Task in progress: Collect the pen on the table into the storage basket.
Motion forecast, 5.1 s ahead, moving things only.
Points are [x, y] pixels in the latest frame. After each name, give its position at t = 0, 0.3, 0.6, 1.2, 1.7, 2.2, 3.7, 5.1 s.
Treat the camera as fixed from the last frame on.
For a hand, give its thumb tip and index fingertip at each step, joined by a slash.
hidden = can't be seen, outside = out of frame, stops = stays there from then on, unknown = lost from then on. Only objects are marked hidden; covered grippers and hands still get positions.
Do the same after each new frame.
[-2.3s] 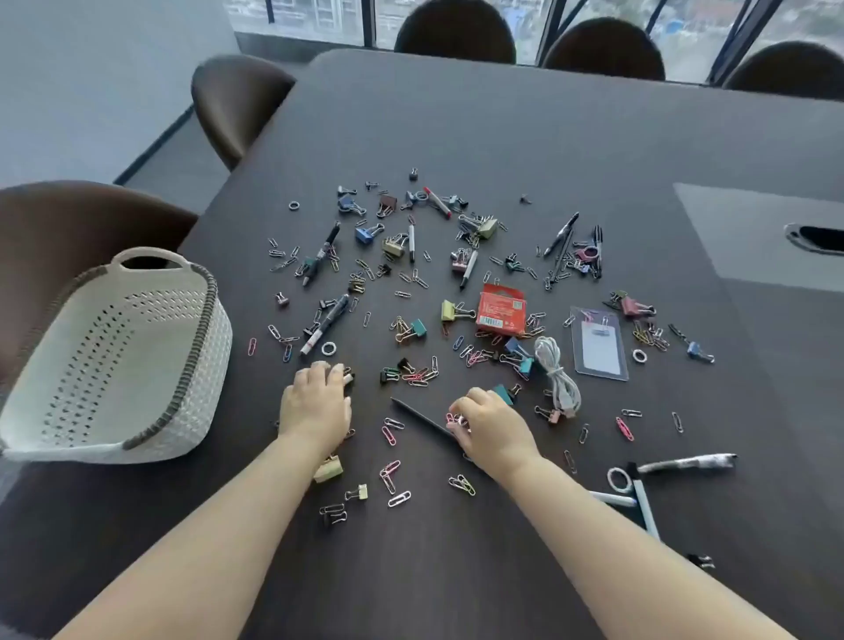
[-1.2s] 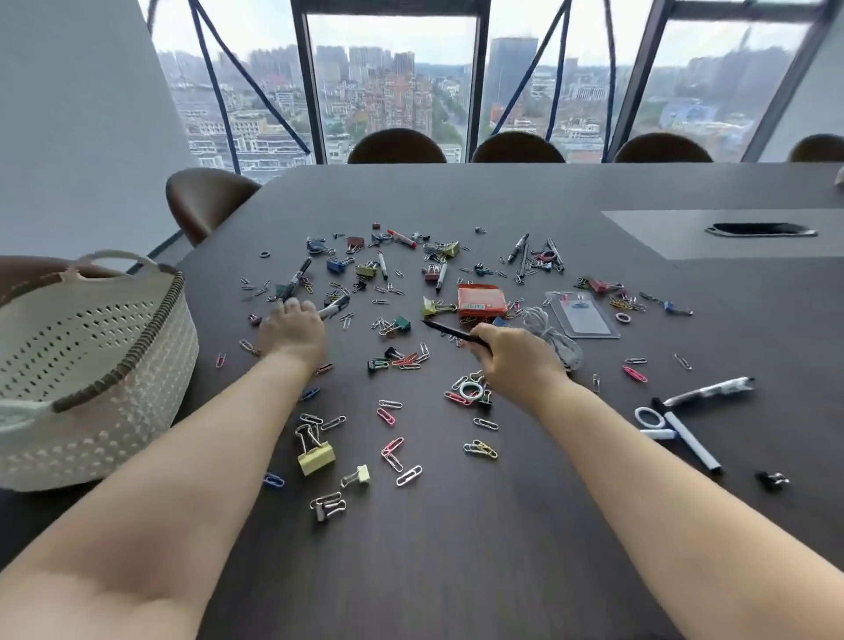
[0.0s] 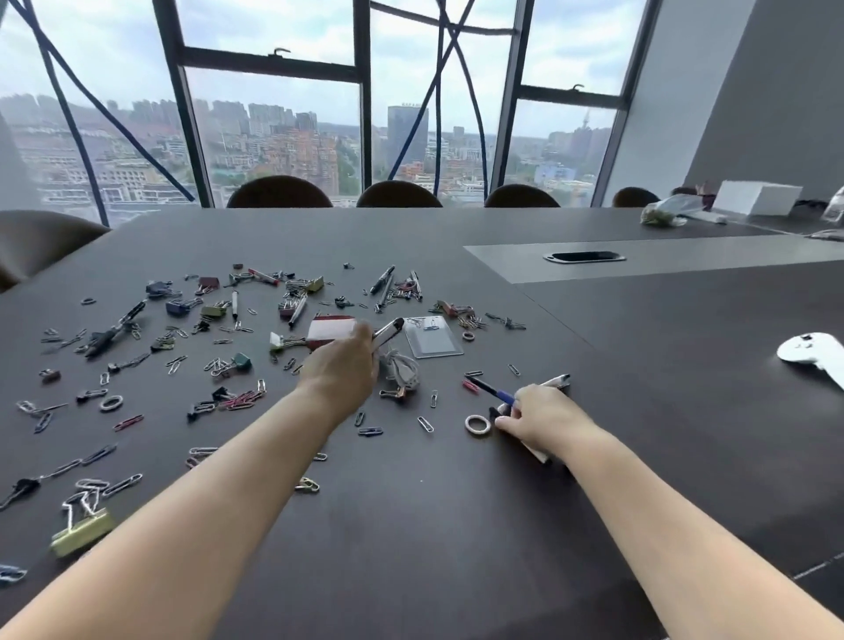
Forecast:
bunch of black, blue and red pens: [501, 396] [540, 361] [527, 372] [453, 300] [419, 264] [437, 278] [408, 262] [252, 274]
bunch of black and white pens: [385, 334] [438, 333] [422, 334] [384, 293] [367, 264] [379, 262] [300, 256] [138, 297]
left hand: [370, 346]/[362, 336] [420, 339]/[417, 332] [406, 340]/[404, 335] [370, 306]/[369, 302] [358, 269]/[355, 267] [380, 267]/[369, 271] [299, 270]/[287, 272] [145, 324]/[111, 316]
right hand: [499, 415]/[524, 428] [544, 365]/[554, 367] [521, 387]/[534, 385] [444, 304]/[451, 313] [416, 275]/[424, 277] [435, 290]/[446, 288] [405, 269]/[415, 269] [244, 297]/[257, 290]

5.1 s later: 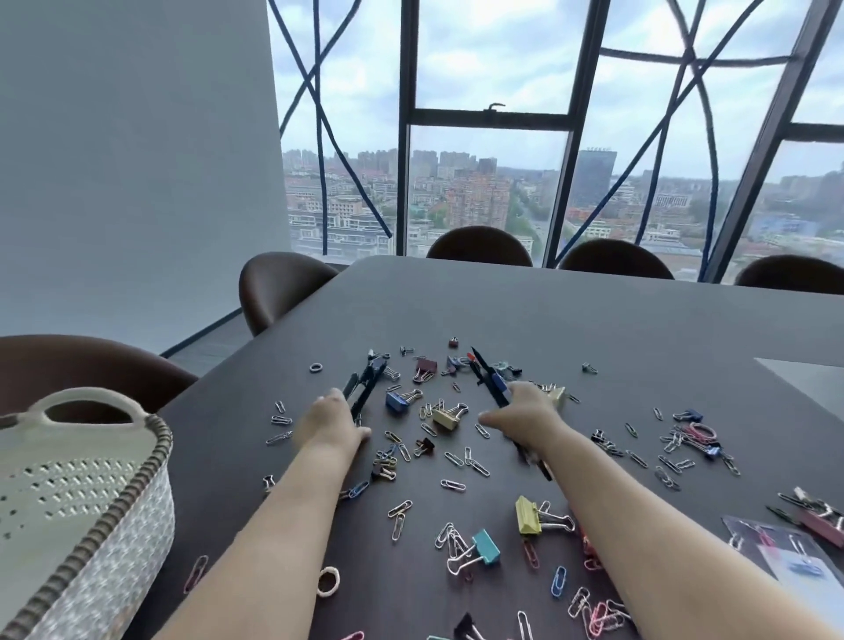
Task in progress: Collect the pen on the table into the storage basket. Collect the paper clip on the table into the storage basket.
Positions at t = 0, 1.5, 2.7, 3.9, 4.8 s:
bunch of black, blue and red pens: [496, 387] [510, 419] [234, 504] outside hidden
bunch of black and white pens: [364, 387] [421, 395] [21, 610] outside hidden
left hand: [366, 426]/[336, 408] [421, 439]/[407, 425] outside outside unknown
right hand: [480, 417]/[498, 411] [504, 451]/[500, 457] [173, 529]/[194, 571] outside outside

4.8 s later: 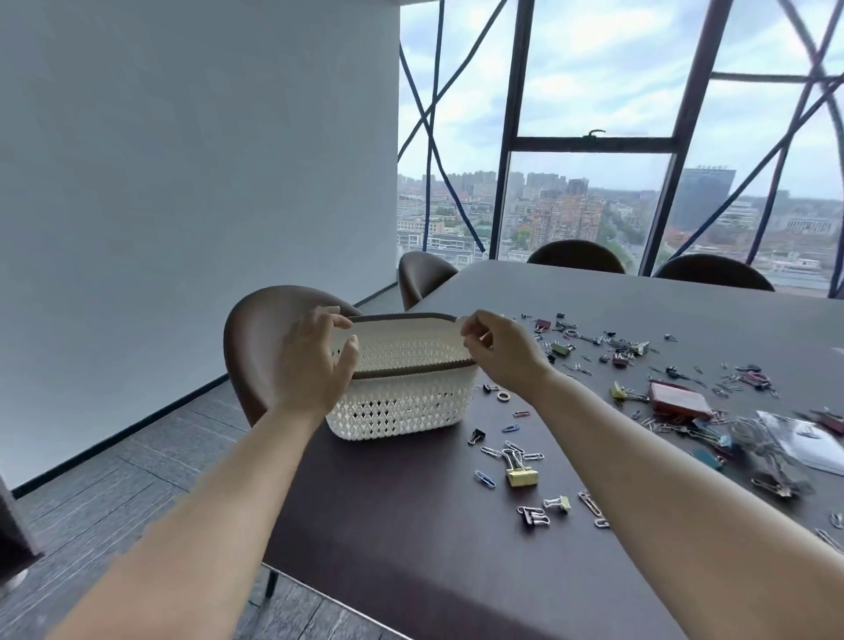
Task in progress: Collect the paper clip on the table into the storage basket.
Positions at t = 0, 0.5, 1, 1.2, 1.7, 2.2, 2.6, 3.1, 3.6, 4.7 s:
handful of clips with yellow binder clip: [522, 475] [522, 475] [555, 483] [564, 458] [576, 428] [574, 428] [575, 430] [574, 421] [486, 279] hidden
handful of clips with teal binder clip: [708, 458] [708, 458] [708, 458] [675, 475] [660, 449] [650, 451] [660, 455] [661, 454] [578, 326] [538, 348]
left hand: [353, 336]/[347, 331] [537, 494]/[516, 433] [598, 507]/[572, 434] [606, 492]/[587, 421] [596, 434]/[591, 421] [589, 431]/[579, 426] [591, 427]/[581, 423] [588, 414]/[577, 411] [501, 271]/[491, 277] [427, 316]/[413, 323]
right hand: [470, 337]/[462, 338] [589, 480]/[594, 445] [643, 530]/[689, 464] [643, 483]/[697, 437] [635, 444]/[655, 429] [632, 443]/[646, 440] [642, 446]/[659, 446] [639, 486]/[675, 474] [563, 296]/[579, 324] [519, 336]/[512, 344]

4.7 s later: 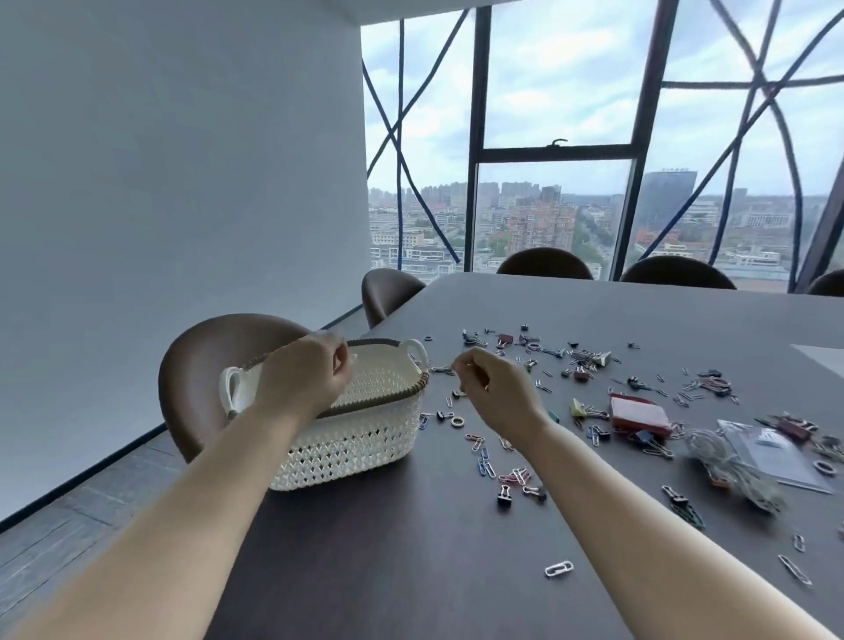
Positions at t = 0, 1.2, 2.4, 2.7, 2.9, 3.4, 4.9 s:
handful of clips with green binder clip: [545, 420] [545, 420] [530, 432] [531, 433] [530, 431] [529, 430] hidden
handful of clips with yellow binder clip: [583, 412] [583, 412] [597, 436] [599, 438] [596, 440] [593, 439] [402, 324]
left hand: [354, 349]/[340, 359] [558, 491]/[530, 429] [550, 433]/[544, 413] [551, 432]/[536, 424] [549, 426]/[531, 422] [554, 429]/[529, 420] [340, 370]/[303, 400]
right hand: [458, 365]/[451, 373] [585, 475]/[612, 433] [578, 431]/[593, 418] [577, 432]/[603, 429] [576, 431]/[603, 426] [576, 427]/[600, 423] [381, 306]/[384, 328]

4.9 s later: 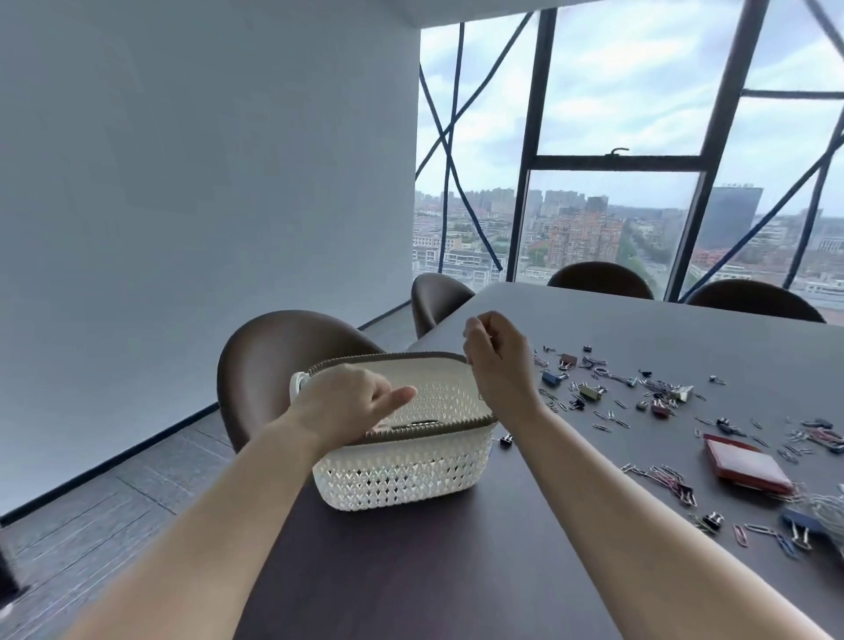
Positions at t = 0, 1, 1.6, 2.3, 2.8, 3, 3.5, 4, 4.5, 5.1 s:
coiled white cable: [824, 512] [824, 512] [824, 512] [824, 512] outside [842, 530] outside outside [626, 386] [539, 369]
handful of clips with blue binder clip: [799, 525] [799, 525] [799, 525] [799, 525] [799, 525] [793, 523] [772, 523] [761, 522] [519, 346] [404, 396]
left hand: [419, 389]/[374, 417] [441, 428]/[418, 440] outside/[742, 575] [828, 626]/[758, 529] [795, 551]/[754, 489] [805, 552]/[799, 504] [800, 535]/[785, 504] [778, 519]/[756, 499] [546, 346]/[525, 332] [415, 410]/[412, 413]
right hand: [466, 322]/[466, 346] [539, 408]/[557, 438] outside outside outside outside outside outside [636, 418]/[640, 414] [538, 397]/[546, 395]

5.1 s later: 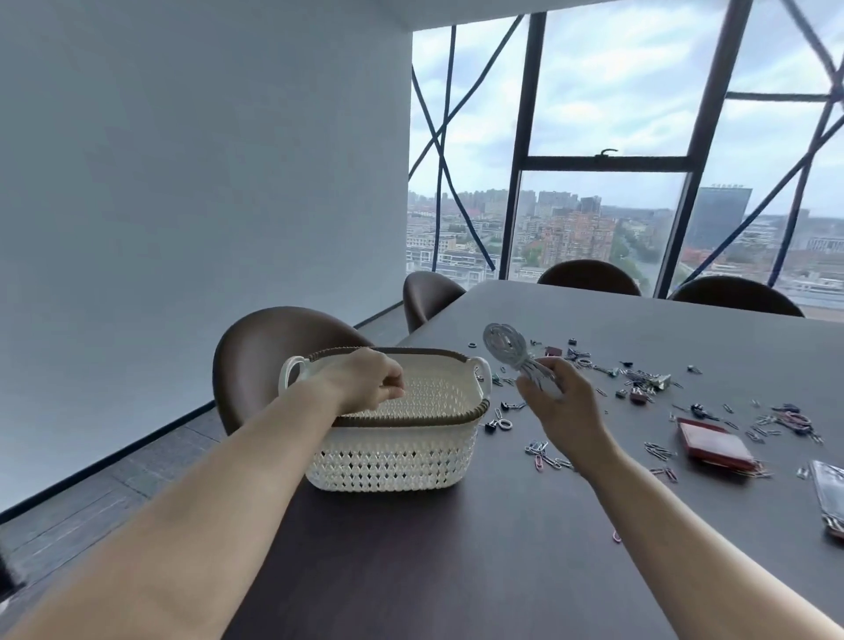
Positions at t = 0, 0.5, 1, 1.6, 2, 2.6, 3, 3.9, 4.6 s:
coiled white cable: [518, 355] [378, 352] hidden hidden hidden [390, 422] stops
handful of paper clips with ring: [498, 425] [498, 425] [498, 425] [498, 425] [505, 428] [525, 403] [545, 405] [550, 429] [551, 431]
handful of paper clips: [661, 462] [661, 462] [661, 462] [661, 462] [667, 467] [579, 392] [599, 408] [622, 429] [627, 436]
left hand: [402, 394]/[399, 397] [317, 381]/[309, 414] [332, 382]/[317, 403] [616, 521]/[578, 448] [569, 443]/[523, 400] [552, 401]/[530, 377] [557, 405]/[550, 405] [570, 426]/[551, 428] [568, 425]/[550, 426]
right hand: [516, 379]/[523, 376] [392, 345]/[392, 349] [429, 350]/[418, 349] [698, 562]/[731, 514] [593, 469]/[631, 426] [558, 402]/[564, 370] [583, 413]/[581, 403] [605, 426]/[618, 425] [616, 433]/[630, 436]

